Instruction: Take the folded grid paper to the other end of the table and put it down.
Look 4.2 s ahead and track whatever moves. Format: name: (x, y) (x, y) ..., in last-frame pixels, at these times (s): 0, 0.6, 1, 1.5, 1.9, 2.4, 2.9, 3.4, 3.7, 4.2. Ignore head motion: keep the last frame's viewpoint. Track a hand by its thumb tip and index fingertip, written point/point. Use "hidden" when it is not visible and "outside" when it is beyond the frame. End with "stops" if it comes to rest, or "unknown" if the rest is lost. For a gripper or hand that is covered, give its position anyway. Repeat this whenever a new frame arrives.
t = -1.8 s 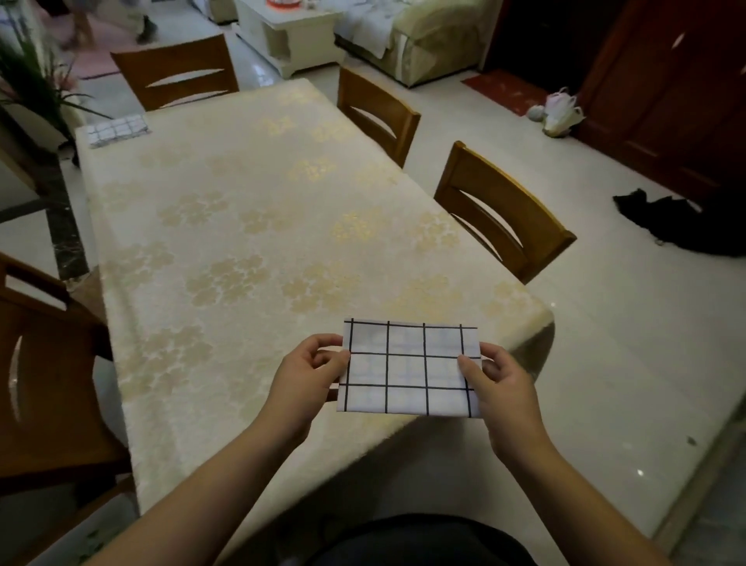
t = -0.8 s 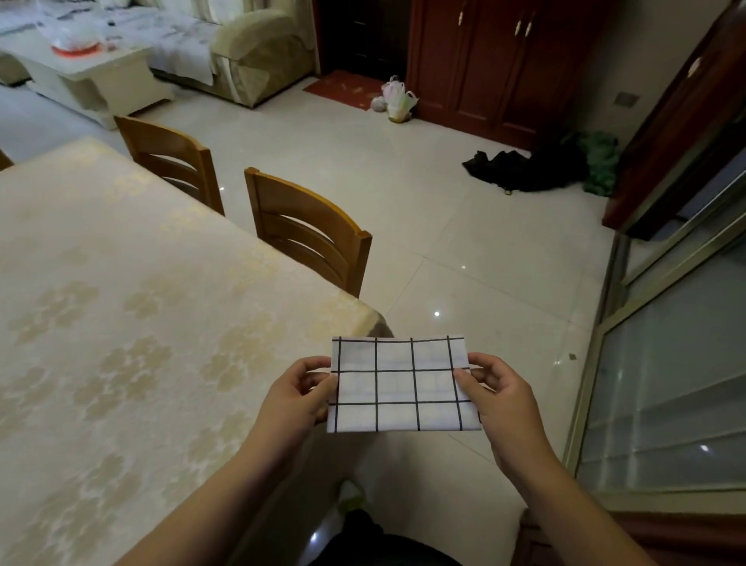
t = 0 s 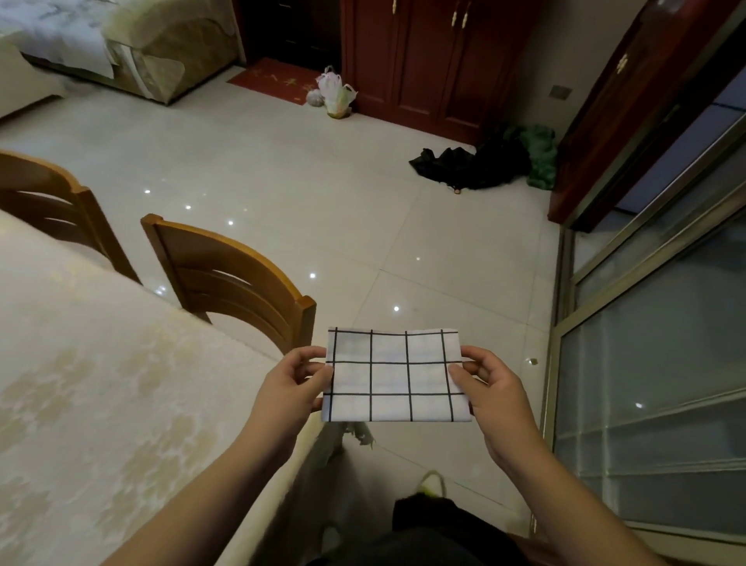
folded white grid paper: (396, 376) (466, 256) (429, 213) (380, 157) (361, 123) (334, 110) (267, 115) (207, 108) (182, 95) (121, 82)
left hand: (329, 363)/(327, 348) (417, 249)/(413, 240) (385, 214)/(381, 207) (342, 160)/(337, 153) (330, 131)/(322, 128) (307, 122)/(299, 120) (241, 128)/(234, 128) (182, 125)/(173, 124) (160, 111)/(151, 110) (100, 95)/(90, 96)
right hand: (454, 364)/(455, 347) (509, 248)/(508, 237) (464, 204)/(460, 194) (411, 148)/(405, 143) (385, 111)/(381, 106) (352, 95)/(346, 88) (283, 97)/(275, 94) (221, 89)/(214, 86) (194, 79)/(186, 72) (131, 66)/(124, 66)

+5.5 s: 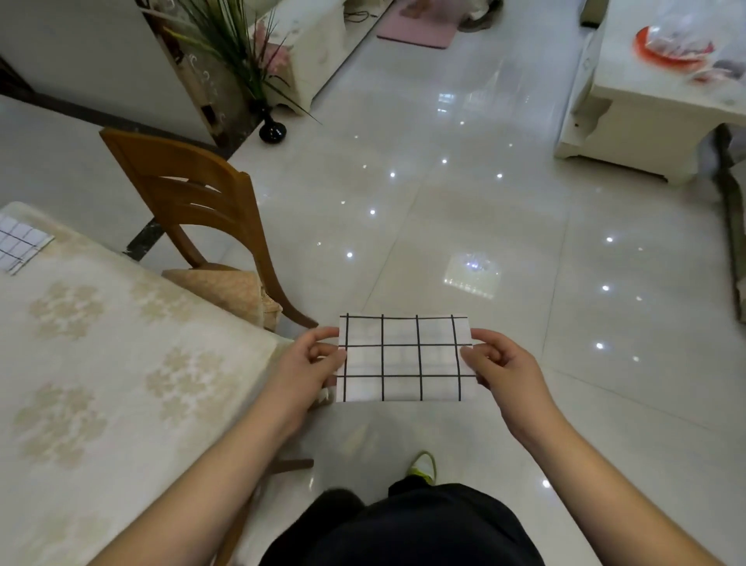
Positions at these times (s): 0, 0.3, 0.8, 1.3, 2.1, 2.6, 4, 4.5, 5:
folded white grid paper: (406, 358) (391, 294) (325, 204) (291, 137) (227, 79) (169, 71) (34, 71) outside outside
left hand: (343, 352)/(342, 331) (334, 295)/(331, 278) (272, 209)/(268, 195) (245, 144)/(238, 136) (193, 85)/(182, 82) (135, 78)/(119, 71) (14, 81)/(1, 81) outside outside
right hand: (463, 351)/(465, 333) (439, 278)/(440, 264) (362, 175)/(360, 165) (320, 103)/(315, 95) (242, 41)/(235, 37) (183, 38)/(173, 31) (29, 40)/(15, 36) outside outside

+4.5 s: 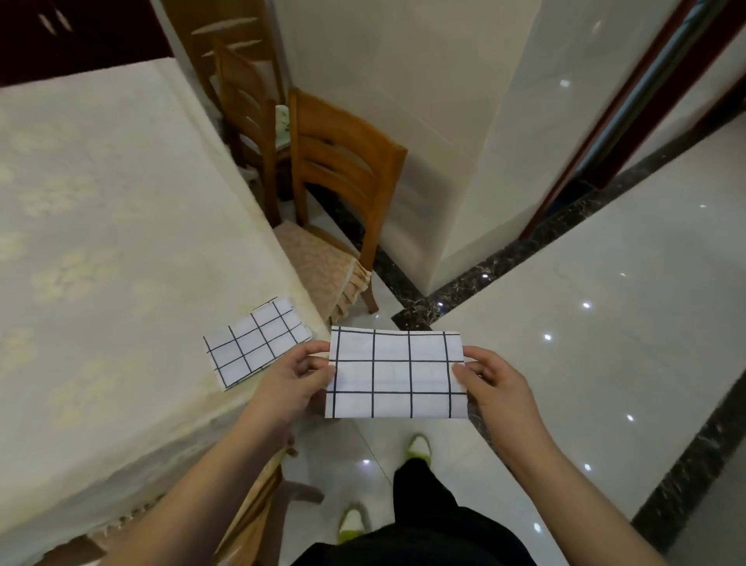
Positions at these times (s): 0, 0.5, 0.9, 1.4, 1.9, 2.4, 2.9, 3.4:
folded white grid paper: (396, 372) (359, 318) (310, 323) (262, 335) (265, 341) stops
left hand: (333, 369)/(335, 349) (310, 331)/(298, 314) (257, 341)/(248, 333) (211, 351)/(203, 347) (216, 354)/(206, 350) (254, 341)/(236, 328) (242, 353)/(214, 334) (235, 320)/(215, 316)
right hand: (456, 366)/(454, 349) (402, 292)/(394, 280) (348, 291)/(340, 281) (294, 310)/(293, 298) (292, 317)/(292, 303) (256, 338)/(254, 326) (278, 326)/(281, 300) (292, 292)/(290, 279)

